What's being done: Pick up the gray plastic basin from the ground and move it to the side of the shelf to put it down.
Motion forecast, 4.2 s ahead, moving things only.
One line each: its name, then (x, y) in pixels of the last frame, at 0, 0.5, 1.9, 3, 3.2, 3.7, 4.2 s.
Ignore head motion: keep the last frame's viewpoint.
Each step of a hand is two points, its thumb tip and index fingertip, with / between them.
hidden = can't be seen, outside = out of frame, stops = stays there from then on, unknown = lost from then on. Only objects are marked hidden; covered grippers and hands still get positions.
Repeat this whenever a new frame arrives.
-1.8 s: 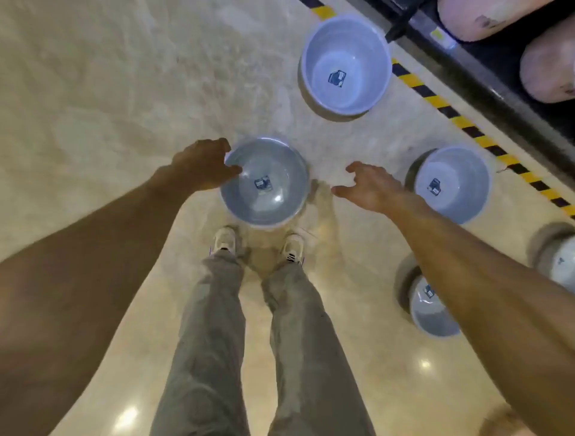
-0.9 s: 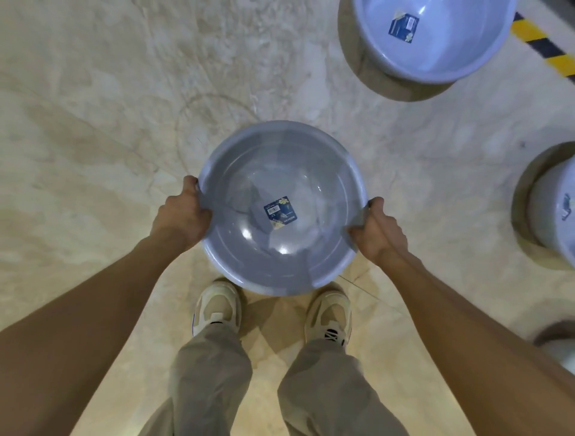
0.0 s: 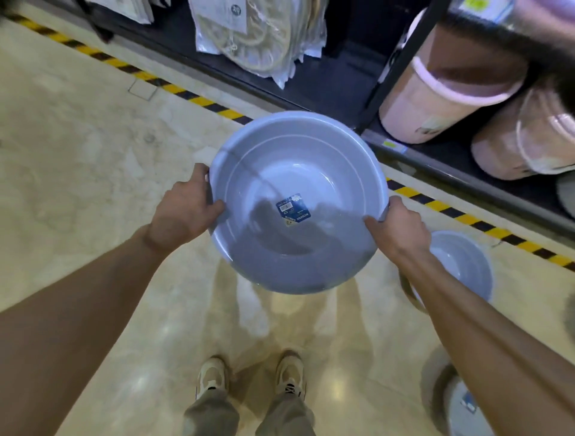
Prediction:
gray plastic basin: (297, 202) (315, 165) (315, 177) (361, 164) (407, 177) (501, 279) (517, 284)
left hand: (222, 201)/(207, 178) (255, 154)/(251, 139) (273, 162)/(276, 156) (326, 138)/(322, 125) (372, 143)/(373, 129) (478, 230)/(481, 214) (508, 235)/(513, 226)
right hand: (370, 215)/(386, 211) (369, 181)/(383, 181) (348, 196)/(354, 196) (389, 199)/(402, 206) (433, 222)/(445, 234) (523, 348)/(533, 366) (526, 348)/(538, 359)

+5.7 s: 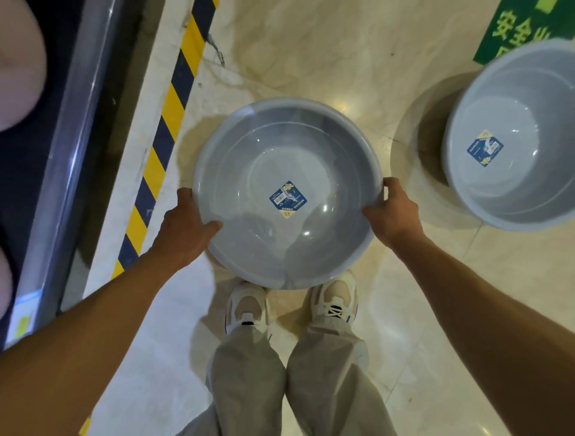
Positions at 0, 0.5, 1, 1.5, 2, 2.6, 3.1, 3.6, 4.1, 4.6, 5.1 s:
gray plastic basin: (287, 193) (488, 119) outside outside (522, 145) outside outside outside outside outside outside
left hand: (223, 221)/(198, 193) (301, 153)/(257, 59) outside (536, 88)/(528, 51) (473, 133)/(456, 101) (533, 66)/(504, 34) outside outside outside outside outside
right hand: (367, 207)/(378, 182) outside outside outside outside outside outside outside outside outside outside

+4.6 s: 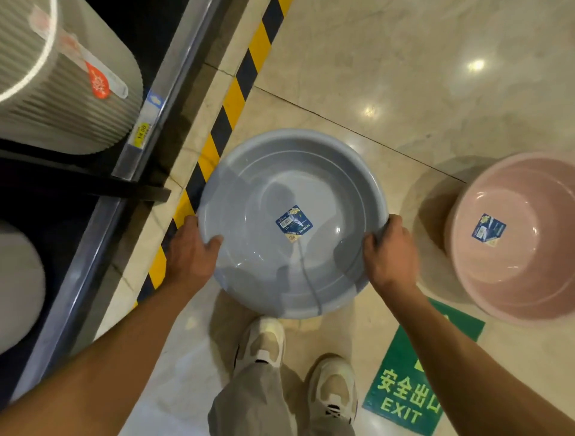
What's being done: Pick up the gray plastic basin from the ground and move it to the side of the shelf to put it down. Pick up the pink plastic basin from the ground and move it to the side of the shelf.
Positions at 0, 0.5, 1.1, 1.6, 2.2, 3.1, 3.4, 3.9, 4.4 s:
pink plastic basin: (519, 238) (519, 238) (519, 238) (519, 238) (541, 229) outside outside outside outside
left hand: (221, 238)/(202, 230) (223, 224)/(208, 207) (505, 228)/(477, 191) (482, 228)/(437, 203) (485, 205)/(475, 196) outside outside outside outside
right hand: (372, 232)/(383, 230) (387, 234)/(403, 222) outside outside outside outside outside outside outside

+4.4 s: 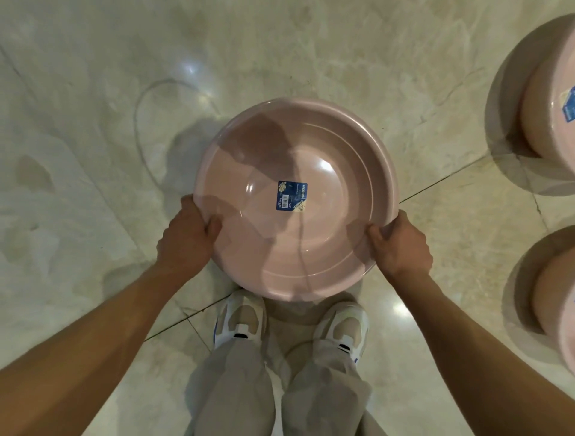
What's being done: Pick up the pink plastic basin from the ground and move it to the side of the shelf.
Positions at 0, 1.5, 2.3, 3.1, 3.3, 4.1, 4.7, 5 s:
pink plastic basin: (296, 200) outside outside outside outside outside outside outside
left hand: (219, 215)/(195, 207) (401, 9)/outside outside outside/(574, 24) outside outside outside outside
right hand: (370, 223)/(386, 228) outside outside outside outside outside outside outside

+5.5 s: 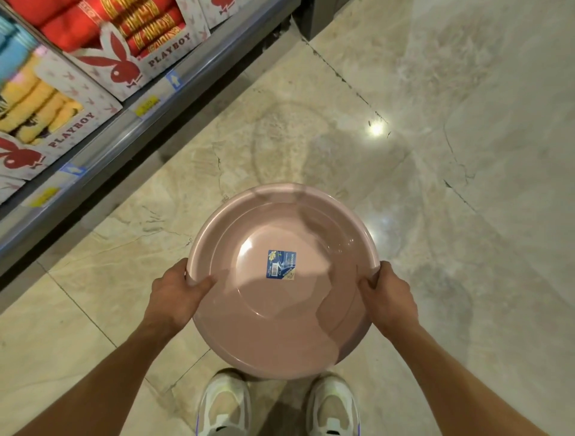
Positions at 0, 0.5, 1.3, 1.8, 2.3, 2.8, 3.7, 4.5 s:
pink plastic basin: (284, 280) (327, 290) hidden hidden hidden hidden hidden outside
left hand: (217, 273)/(205, 267) (198, 264)/(187, 271) unknown
right hand: (364, 277)/(372, 281) (476, 289)/(501, 314) unknown

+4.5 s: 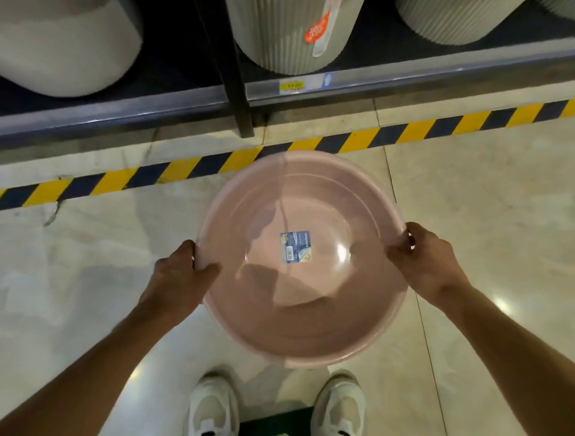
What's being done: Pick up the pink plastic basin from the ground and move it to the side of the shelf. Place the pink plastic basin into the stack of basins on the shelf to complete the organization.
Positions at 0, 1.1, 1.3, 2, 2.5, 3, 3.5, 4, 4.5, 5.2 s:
left hand: (218, 264)/(203, 261) (242, 306)/(235, 286) (242, 304)/(232, 285) unknown
right hand: (392, 247)/(397, 250) (370, 268)/(380, 259) (369, 268)/(380, 258) unknown

